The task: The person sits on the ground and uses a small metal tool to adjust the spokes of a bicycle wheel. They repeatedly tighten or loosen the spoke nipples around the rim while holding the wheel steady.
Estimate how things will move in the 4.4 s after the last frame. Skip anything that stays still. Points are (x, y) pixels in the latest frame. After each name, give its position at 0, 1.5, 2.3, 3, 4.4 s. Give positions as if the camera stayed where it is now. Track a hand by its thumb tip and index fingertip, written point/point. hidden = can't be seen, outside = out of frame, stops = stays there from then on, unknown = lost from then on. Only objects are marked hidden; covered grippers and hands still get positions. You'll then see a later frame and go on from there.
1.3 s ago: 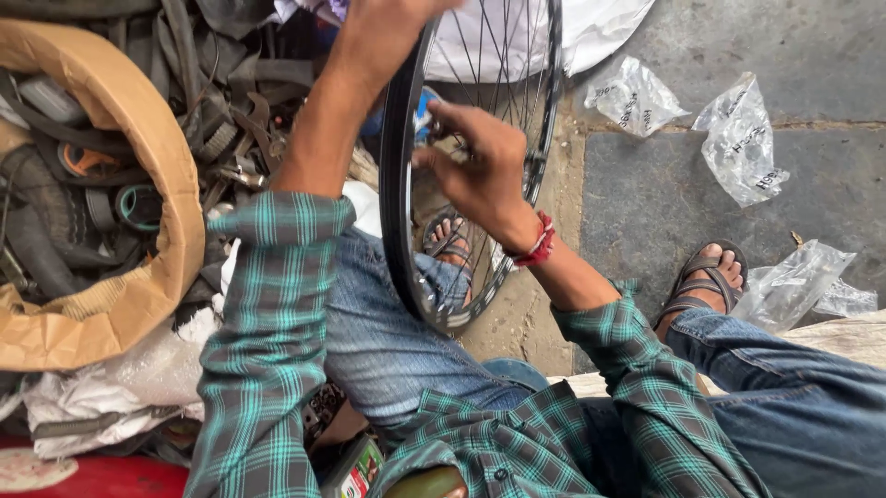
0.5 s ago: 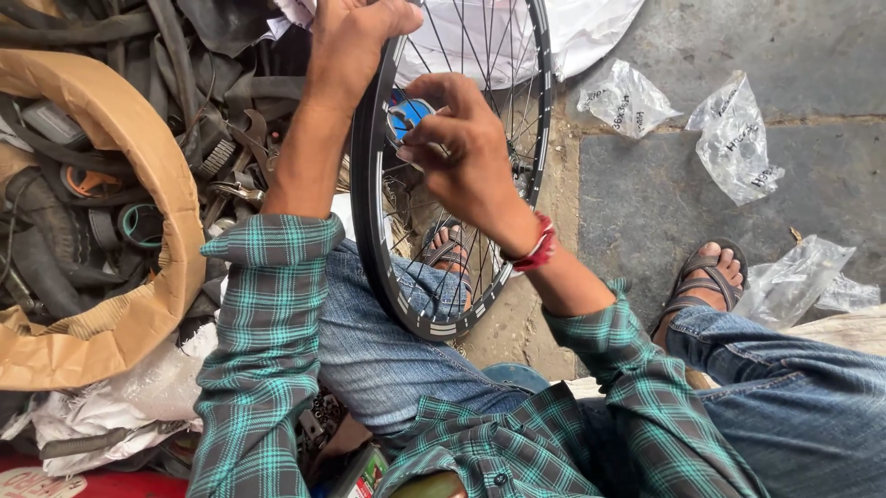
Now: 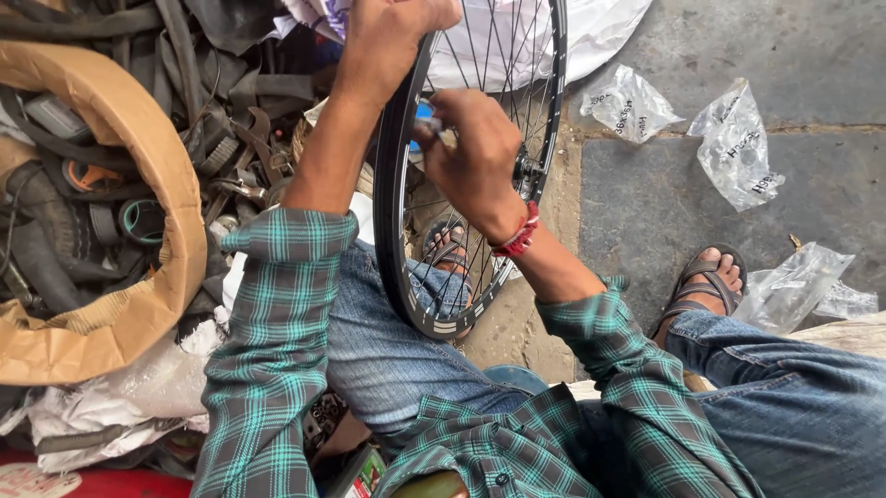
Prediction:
small round metal spoke wrench: (429, 126) (399, 153) (400, 153) (402, 164) (418, 135)
left hand: (447, 6)/(438, 18) (412, 18)/(418, 25) (422, 20)/(424, 31) (428, 24)/(421, 31) unknown
right hand: (422, 116)/(431, 95) (398, 151)/(390, 131) (401, 141)/(381, 148) (387, 165)/(403, 140) (443, 158)/(428, 142)

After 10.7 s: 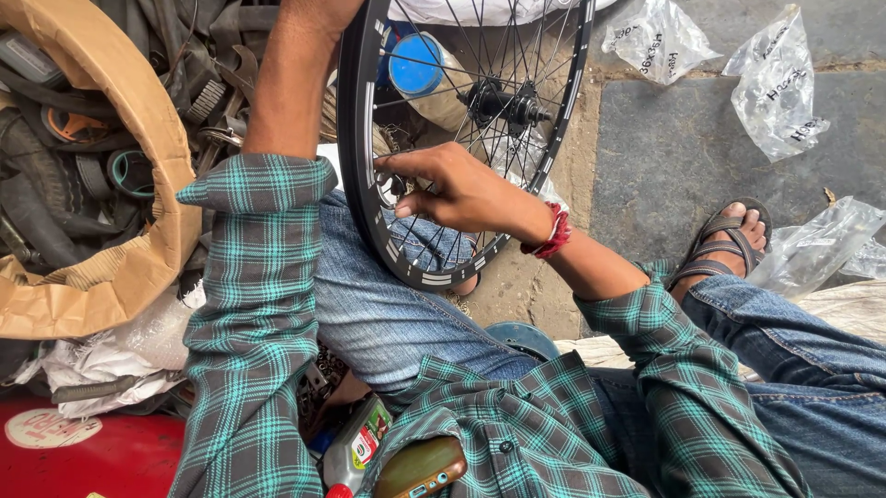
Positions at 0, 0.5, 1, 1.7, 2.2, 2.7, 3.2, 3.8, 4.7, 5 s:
black spoked bicycle wheel: hidden hidden (466, 129) (494, 145) (538, 144) (554, 115) (547, 95) (521, 78) (514, 72) (523, 77)
small round metal spoke wrench: (392, 185) (395, 195) (473, 37) hidden hidden outside outside outside outside outside
right hand: (393, 210)/(369, 162) (388, 211)/(371, 160) (479, 55)/(450, 38) outside/(604, 10) outside outside outside outside outside outside

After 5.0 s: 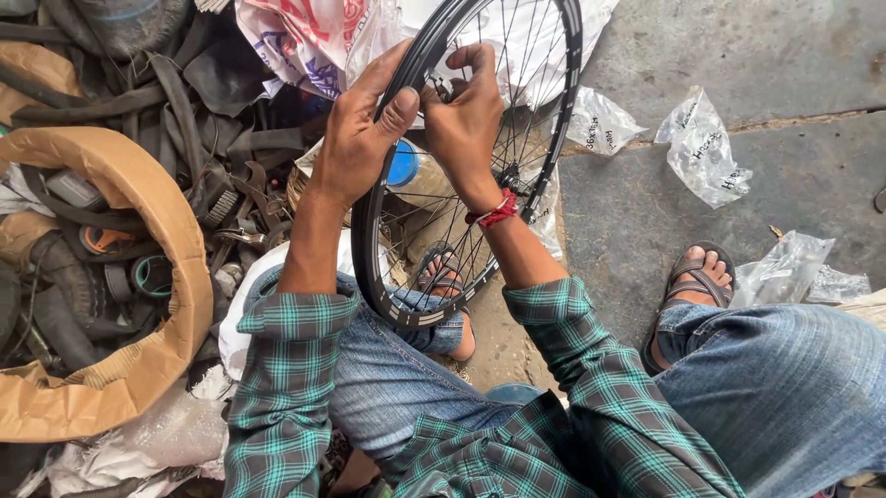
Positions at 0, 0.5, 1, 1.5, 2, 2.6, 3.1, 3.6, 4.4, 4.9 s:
small round metal spoke wrench: (436, 86) (428, 88) (425, 86) (429, 92) (430, 121) (416, 113) (418, 116) (431, 122) (418, 126) (428, 123)
left hand: (410, 101)/(415, 39) (410, 99)/(409, 42) (409, 105)/(405, 47) (409, 99)/(407, 47) (408, 102)/(406, 48) (404, 99)/(401, 45) (400, 102)/(398, 45) (414, 106)/(416, 47) (409, 103)/(410, 49) (408, 98)/(404, 47)
right hand: (422, 78)/(450, 57) (437, 85)/(433, 51) (413, 96)/(423, 56) (436, 95)/(431, 75) (443, 101)/(433, 99) (420, 125)/(420, 87) (397, 135)/(423, 80) (412, 111)/(433, 99) (420, 121)/(404, 114) (399, 113)/(434, 115)

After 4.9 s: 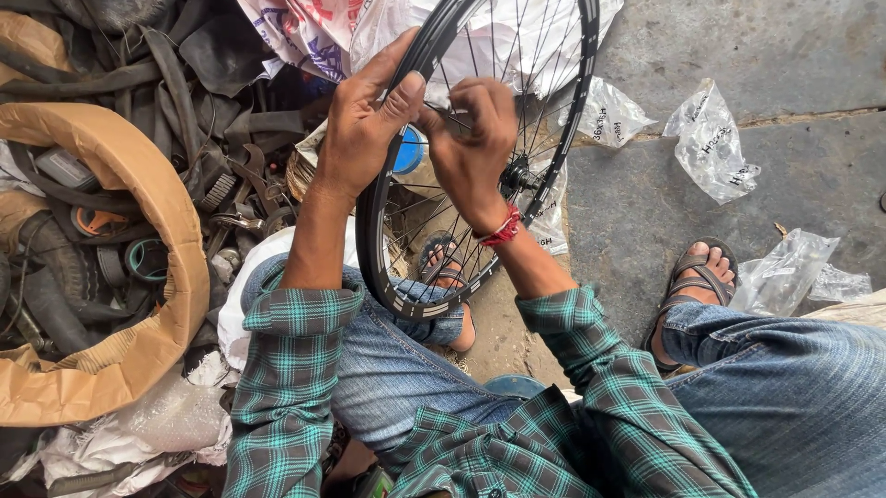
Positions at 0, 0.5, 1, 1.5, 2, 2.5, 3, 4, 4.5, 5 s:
small round metal spoke wrench: (440, 111) (452, 89) (401, 134) (400, 139) (400, 144) (400, 140) (420, 172) (404, 177) stops
left hand: (422, 83)/(418, 30) (409, 80)/(411, 28) (400, 78)/(401, 26) (404, 81)/(406, 26) (400, 83)/(400, 35) (404, 83)/(402, 27) (419, 87)/(412, 21) (426, 80)/(425, 19) (422, 67)/(412, 13) (428, 80)/(425, 26)
right hand: (410, 99)/(446, 102) (456, 95)/(456, 90) (403, 151)/(405, 138) (407, 146)/(402, 138) (405, 163)/(395, 114) (388, 161)/(405, 109) (409, 177)/(414, 132) (389, 181)/(417, 173) (400, 181)/(391, 154) (409, 188)/(392, 163)

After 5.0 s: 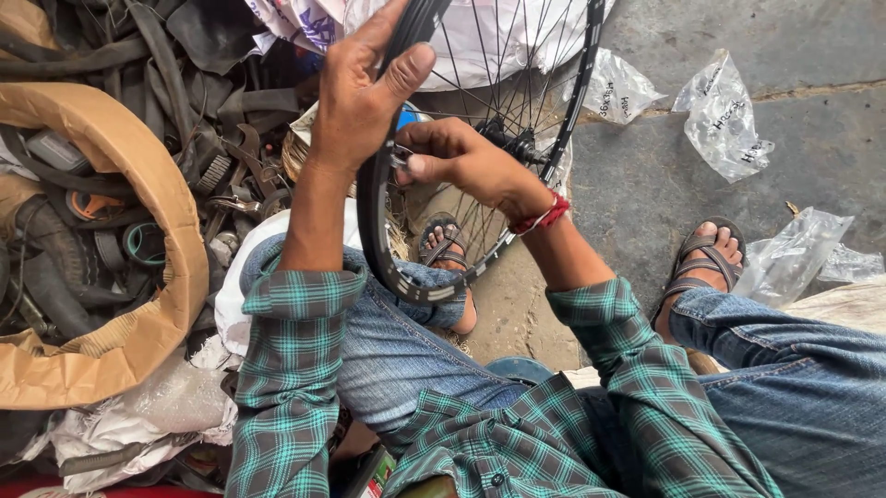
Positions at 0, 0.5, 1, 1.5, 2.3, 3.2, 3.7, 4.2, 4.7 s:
small round metal spoke wrench: (400, 158) (402, 148) (419, 121) (399, 184) (385, 183) (382, 189) (394, 187) (386, 182) (391, 180)
left hand: (428, 57)/outside (430, 58)/outside (428, 59)/(429, 4) (420, 55)/(424, 37) (407, 55)/(412, 34) (397, 50)/(402, 29) (411, 55)/(419, 26) (411, 58)/(418, 30) (412, 56)/(420, 46)
right hand: (408, 173)/(391, 147) (389, 168)/(404, 146) (429, 135)/(431, 134) (416, 200)/(401, 190) (396, 199)/(388, 188) (376, 211)/(374, 159) (392, 198)/(387, 156) (383, 197)/(388, 161) (395, 190)/(394, 188)

